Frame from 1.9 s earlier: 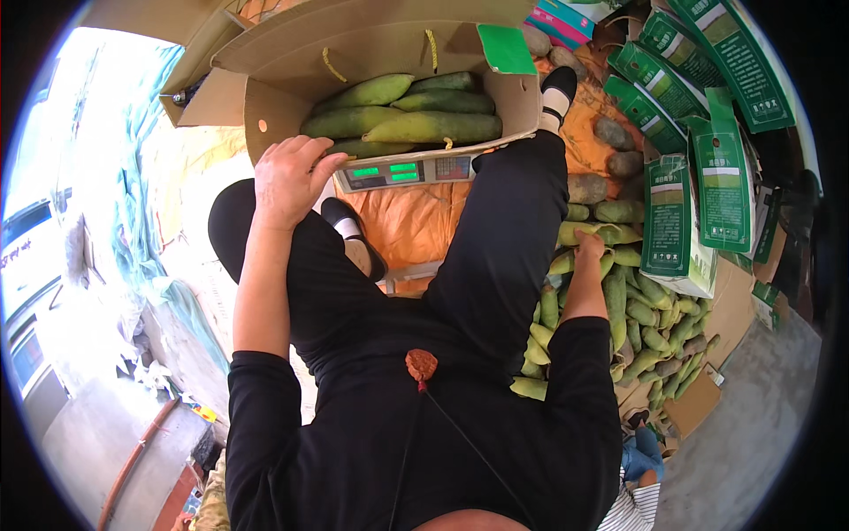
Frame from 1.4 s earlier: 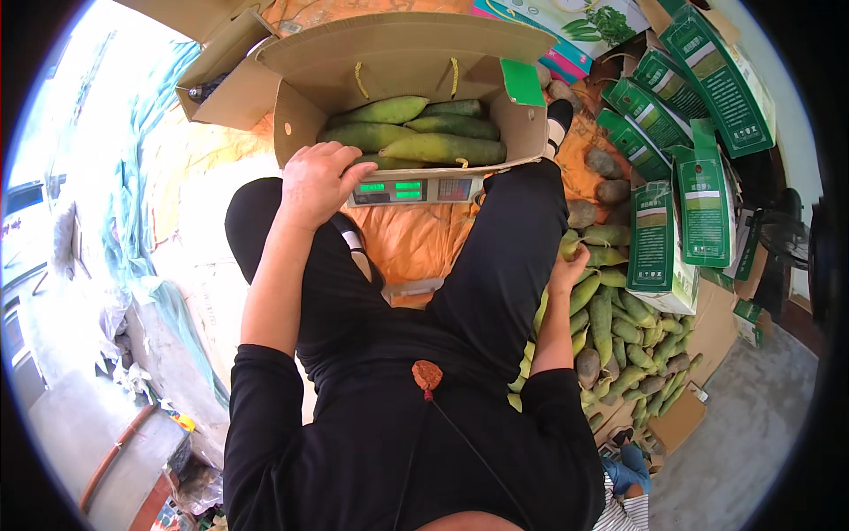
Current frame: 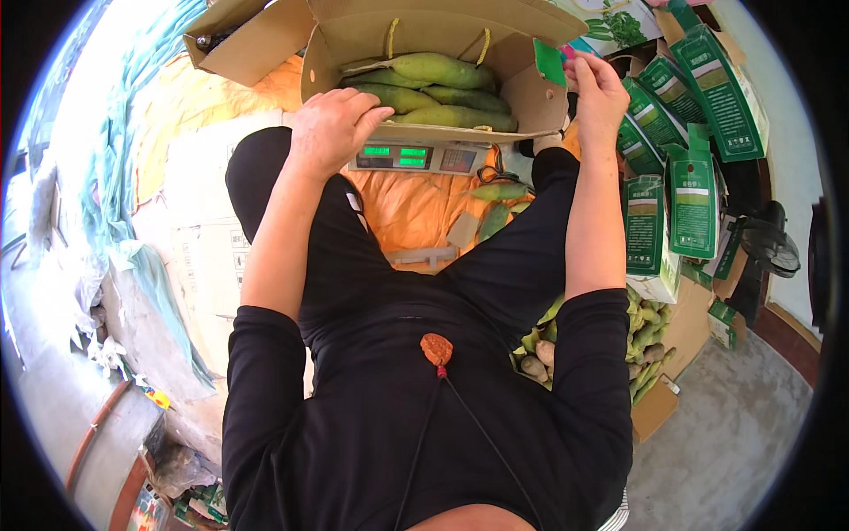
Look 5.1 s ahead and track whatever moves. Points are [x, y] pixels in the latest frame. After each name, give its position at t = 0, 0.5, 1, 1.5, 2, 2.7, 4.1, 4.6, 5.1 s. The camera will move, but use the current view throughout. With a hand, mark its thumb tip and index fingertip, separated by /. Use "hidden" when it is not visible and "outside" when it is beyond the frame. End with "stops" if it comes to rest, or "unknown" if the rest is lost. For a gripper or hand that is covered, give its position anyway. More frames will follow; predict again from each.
green and white carton with yellow rope handles: [435, 73] [434, 74] [434, 70] [433, 68] [431, 69] [432, 73] [319, 46] [215, 221] [278, 351]
green radish with a long curved root: [435, 69] [435, 69] [435, 69] [435, 69] [435, 69] [435, 69] [319, 43] [203, 210] [251, 344]
left hand: [384, 110]/[373, 104] [390, 110]/[376, 105] [389, 111]/[375, 106] [387, 109]/[376, 104] [385, 104]/[375, 100] [282, 47]/[283, 52] [217, 67]/[221, 74] [190, 292]/[194, 290] [251, 401]/[254, 398]
right hand: [576, 59]/[574, 51] [608, 83]/[604, 78] [599, 81]/[595, 76] [582, 78]/[576, 79] [571, 77]/[566, 79] [563, 76]/[557, 83] [490, 11]/[479, 12] [227, 122]/[249, 122] [245, 320]/[260, 293]

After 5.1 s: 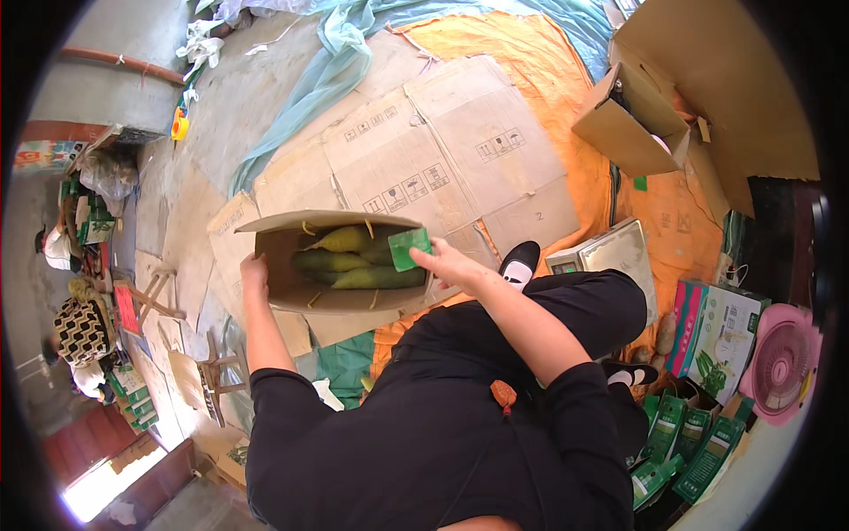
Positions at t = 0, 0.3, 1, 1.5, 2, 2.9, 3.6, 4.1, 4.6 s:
green and white carton with yellow rope handles: [653, 481] [653, 481] [653, 481] [653, 481] [653, 481] [653, 481] [640, 506] [639, 504] [628, 528]
left hand: [266, 252]/[269, 254] [264, 250]/[263, 254] [259, 204]/[258, 188] [382, 140]/[385, 126] [403, 262]/[401, 245] [444, 209]/[437, 211] [645, 316]/[653, 315] stops
right hand: [414, 247]/[428, 239] [467, 209]/[465, 198] [661, 222]/[654, 211] [689, 279]/[686, 266] [679, 417]/[684, 408] [627, 436]/[629, 435] [642, 454]/[643, 463] [634, 472]/[635, 472] [597, 518]/[596, 523]

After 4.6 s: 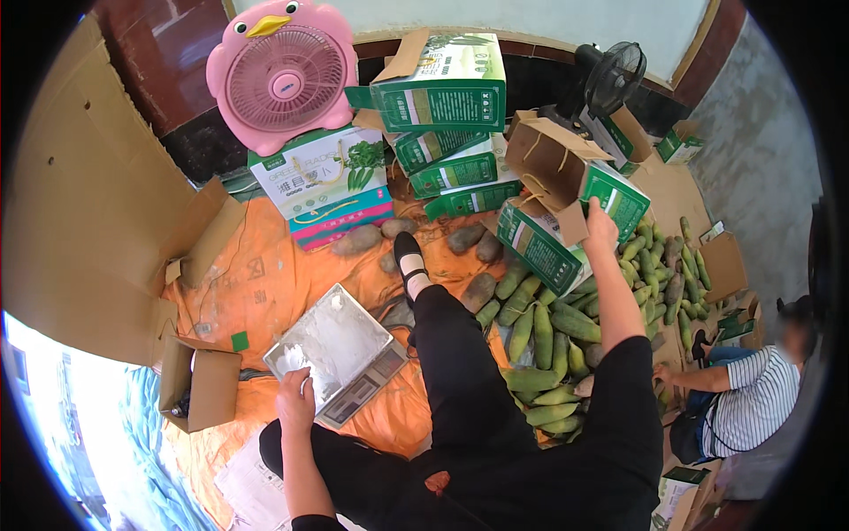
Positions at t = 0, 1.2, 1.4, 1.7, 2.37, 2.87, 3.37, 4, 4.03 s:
green and white carton with yellow rope handles: [577, 177] [370, 263] [268, 375] [284, 371] [317, 344] [311, 349] [305, 356] [297, 368] [296, 369]
thick green radish: hidden hidden hidden hidden hidden hidden [558, 391] [479, 263] [467, 261]
left hand: [308, 382]/[308, 372] [256, 383]/[257, 370] [229, 394]/[240, 379] [249, 406]/[248, 400] [251, 409]/[234, 395] [252, 413]/[231, 398] [253, 412]/[234, 396] stops
right hand: [584, 215]/[592, 208] [571, 224]/[553, 189] [425, 263]/[411, 253] [374, 280]/[366, 270] [523, 321]/[524, 307] [543, 395]/[544, 367] [546, 393]/[550, 371] [524, 300]/[520, 261] [513, 295]/[508, 253]

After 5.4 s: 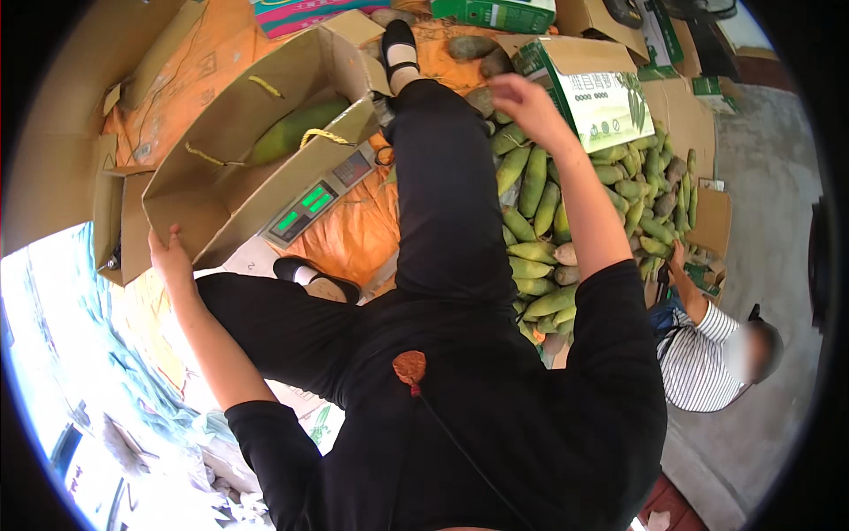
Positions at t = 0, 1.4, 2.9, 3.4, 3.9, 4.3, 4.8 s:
pale green radish: hidden hidden hidden hidden [525, 248] [541, 253] [540, 261]
right hand: [493, 105]/[490, 87] [503, 260]/[501, 252] [329, 81]/[327, 59] [511, 212]/[512, 209] [544, 254]/[541, 242] [514, 262]/[512, 246] [522, 258]/[519, 253]

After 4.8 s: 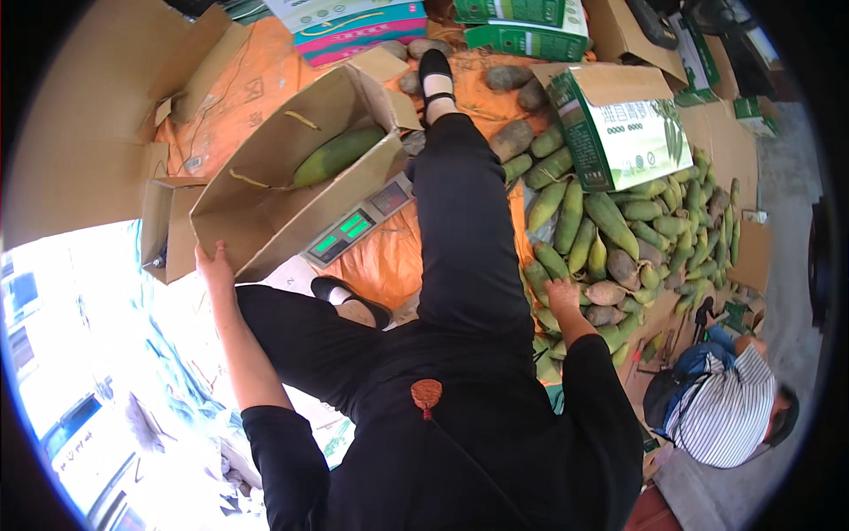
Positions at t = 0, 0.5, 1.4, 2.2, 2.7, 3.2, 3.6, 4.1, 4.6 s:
pale green radish: [573, 297] [580, 299] [334, 116] [300, 196] stops
green radish with a long root: hidden hidden hidden hidden hidden [651, 283] [658, 251] [518, 85] [254, 179]
right hand: [554, 294]/[551, 290] [582, 296]/[581, 283] [347, 126]/[343, 84] [611, 186]/[620, 173] [638, 271]/[646, 259] [658, 283]/[666, 280] [710, 255]/[696, 254] [671, 54]/[618, 53] [260, 168]/[259, 164]

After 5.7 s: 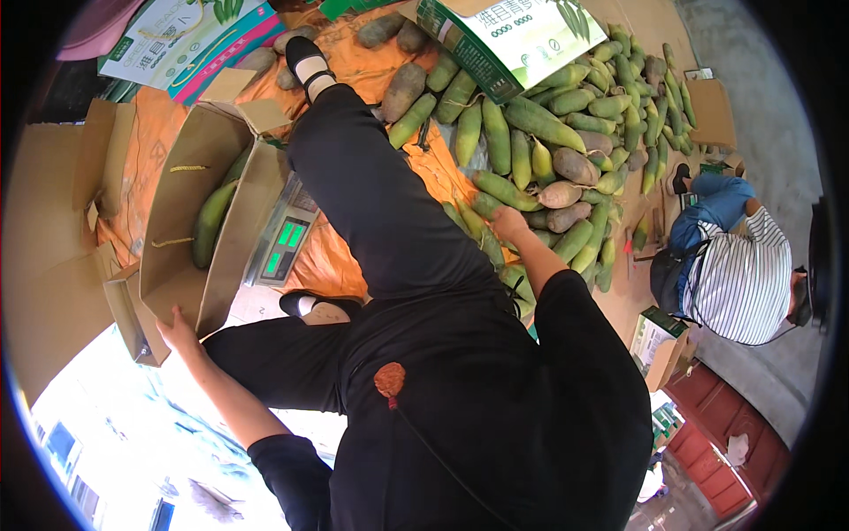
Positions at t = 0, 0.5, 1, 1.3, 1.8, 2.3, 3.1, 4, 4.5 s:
green and white carton with yellow rope handles: [212, 219] [218, 213] [243, 176] [220, 208] [224, 206] [226, 205] [230, 200] [218, 212] [225, 213]
long green radish: [488, 207] [463, 216] [474, 197] [483, 181] [503, 146] [290, 62] [242, 212] stops
left hand: [174, 306]/[162, 307] [180, 301]/[167, 301] [197, 270]/[186, 270] [184, 305]/[174, 306] [185, 299]/[174, 298] [185, 295]/[174, 292] [183, 293]/[170, 294] [181, 297]/[168, 301] [184, 299]/[172, 302]
right hand: [492, 224]/[495, 219] [460, 222]/[467, 201] [494, 207]/[493, 206] [487, 211]/[486, 213] [503, 121]/[498, 126] outside [423, 72]/[414, 70] [429, 167]/[430, 163] [400, 143]/[403, 145]

